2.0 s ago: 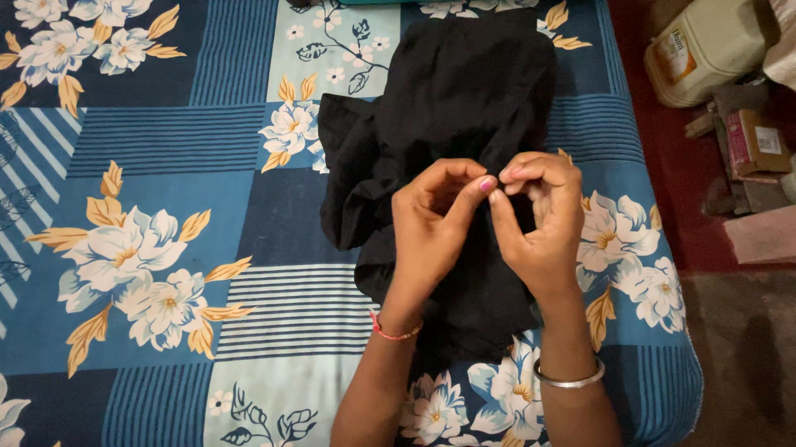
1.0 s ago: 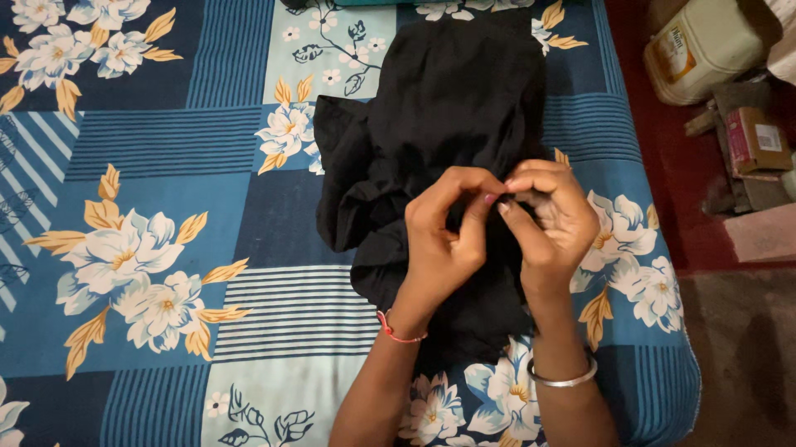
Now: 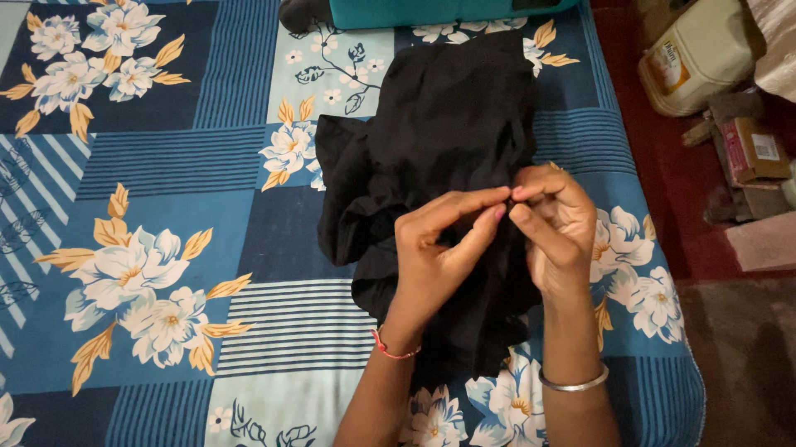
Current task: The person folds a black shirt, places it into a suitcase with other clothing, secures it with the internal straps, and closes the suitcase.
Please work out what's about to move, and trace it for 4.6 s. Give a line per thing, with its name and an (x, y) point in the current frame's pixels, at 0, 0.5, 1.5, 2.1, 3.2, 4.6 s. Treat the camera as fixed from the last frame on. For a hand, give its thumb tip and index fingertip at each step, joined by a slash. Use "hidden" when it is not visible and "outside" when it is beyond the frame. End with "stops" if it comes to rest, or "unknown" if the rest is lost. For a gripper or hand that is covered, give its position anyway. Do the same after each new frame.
black shirt: (438, 174) (436, 177) (436, 169) (434, 169) (468, 181) (469, 212)
left hand: (498, 210)/(500, 189) (512, 230)/(516, 195) (497, 204)/(491, 171) (486, 198)/(481, 186) (525, 265)/(523, 218) (431, 208)/(436, 155)
right hand: (515, 211)/(524, 195) (525, 199)/(532, 190) (506, 202)/(520, 179) (500, 204)/(508, 183) (599, 170)/(605, 164) (515, 194)/(525, 151)

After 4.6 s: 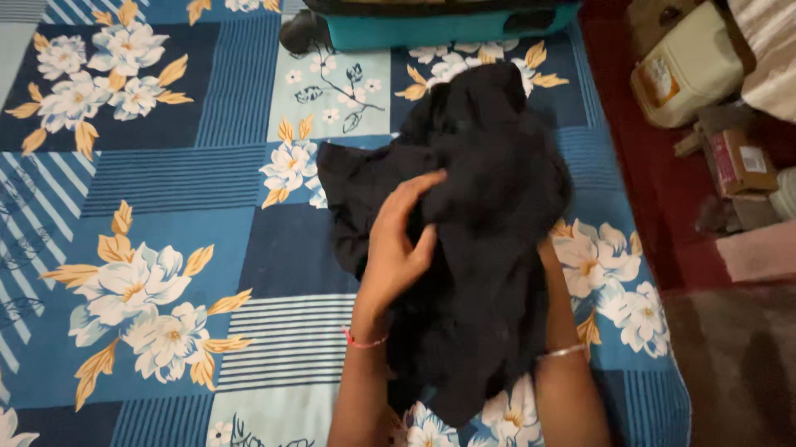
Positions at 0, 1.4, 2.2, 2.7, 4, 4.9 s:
black shirt: (463, 230) (461, 117) (463, 166) (470, 219) (417, 230) (462, 276)
left hand: (426, 226)/(430, 177) outside (469, 266)/(458, 259) (403, 322)/(361, 257) (280, 284)/(263, 265) outside
right hand: (508, 211)/(517, 170) (674, 1)/outside (579, 304)/(590, 264) (616, 330)/(630, 251) (485, 401)/(479, 349) outside

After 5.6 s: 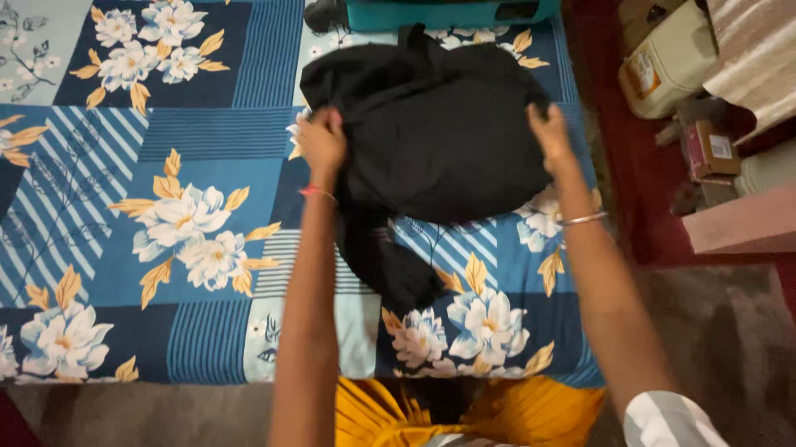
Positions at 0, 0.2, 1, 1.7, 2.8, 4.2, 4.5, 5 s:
black shirt: (429, 149) (429, 181) (419, 180) (408, 179) (421, 210) (438, 212) (436, 228) (439, 247)
left hand: (336, 113)/(330, 108) (371, 182)/(374, 174) unknown
right hand: (531, 101)/(538, 96) (495, 178)/(488, 162) unknown

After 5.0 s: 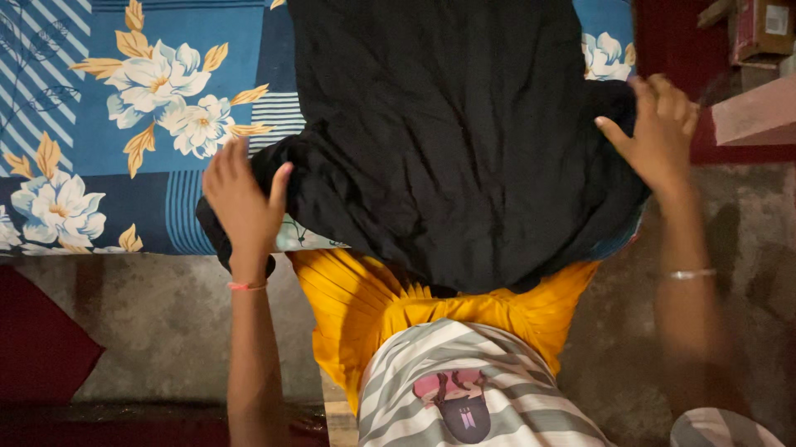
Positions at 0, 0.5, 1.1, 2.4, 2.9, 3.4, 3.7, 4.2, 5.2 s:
black shirt: (445, 112) (444, 113) (443, 107) (391, 116) (343, 127) (361, 133) (365, 135) (378, 136) (378, 135)
left hand: (299, 169)/(256, 141) (205, 154)/(207, 164) (138, 251)/(145, 226) (53, 116)/(54, 118) (136, 165)/(125, 165) (138, 163)/(151, 163) (182, 157)/(183, 159) (190, 159)/(195, 157) (171, 184)/(165, 171)
right hand: (595, 129)/(631, 89) (591, 114)/(626, 70) (307, 171)/(305, 125) (260, 154)/(252, 140) (217, 141)/(217, 133) (230, 123)/(238, 125) (217, 133)/(226, 133) (227, 119)/(233, 121) (207, 142)/(191, 124)

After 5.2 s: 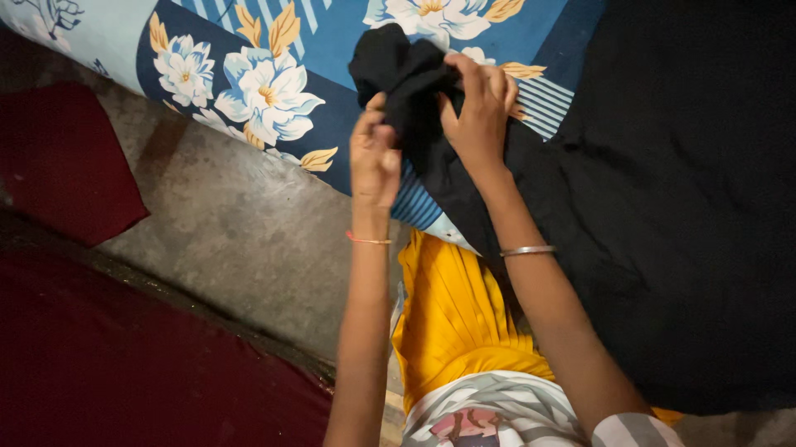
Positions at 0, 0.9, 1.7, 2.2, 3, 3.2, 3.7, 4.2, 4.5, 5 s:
black shirt: (665, 186) (673, 191) (675, 188) (674, 190) (667, 184) (666, 183) (663, 177) (675, 176) (686, 173) (682, 160)
left hand: (386, 119)/(382, 101) (369, 128)/(351, 121) (306, 124)/(284, 77) (378, 158)/(362, 103) (362, 99)/(323, 83) (361, 86)/(312, 65) (289, 74)/(245, 43) outside outside unknown
right hand: (441, 93)/(445, 68) (468, 129)/(466, 53) (453, 91)/(455, 80) (422, 130)/(395, 111) (412, 92)/(413, 57) (403, 67)/(395, 24) outside/(428, 5) (467, 29)/(470, 15) (403, 187)/(404, 123) (423, 182)/(404, 153)

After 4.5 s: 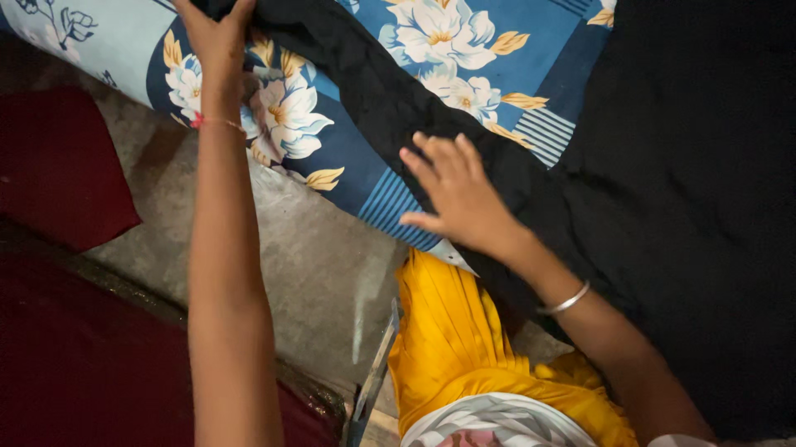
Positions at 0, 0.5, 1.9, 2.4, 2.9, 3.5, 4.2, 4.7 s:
black shirt: (678, 205) (680, 197) (669, 185) (689, 195) outside (724, 235) (733, 212) (748, 169)
right hand: (406, 210)/(410, 148) (426, 206)/(409, 177) (452, 185)/(451, 148) (451, 185)/(454, 152) (574, 184)/(675, 126) outside (689, 58)/(723, 22) outside

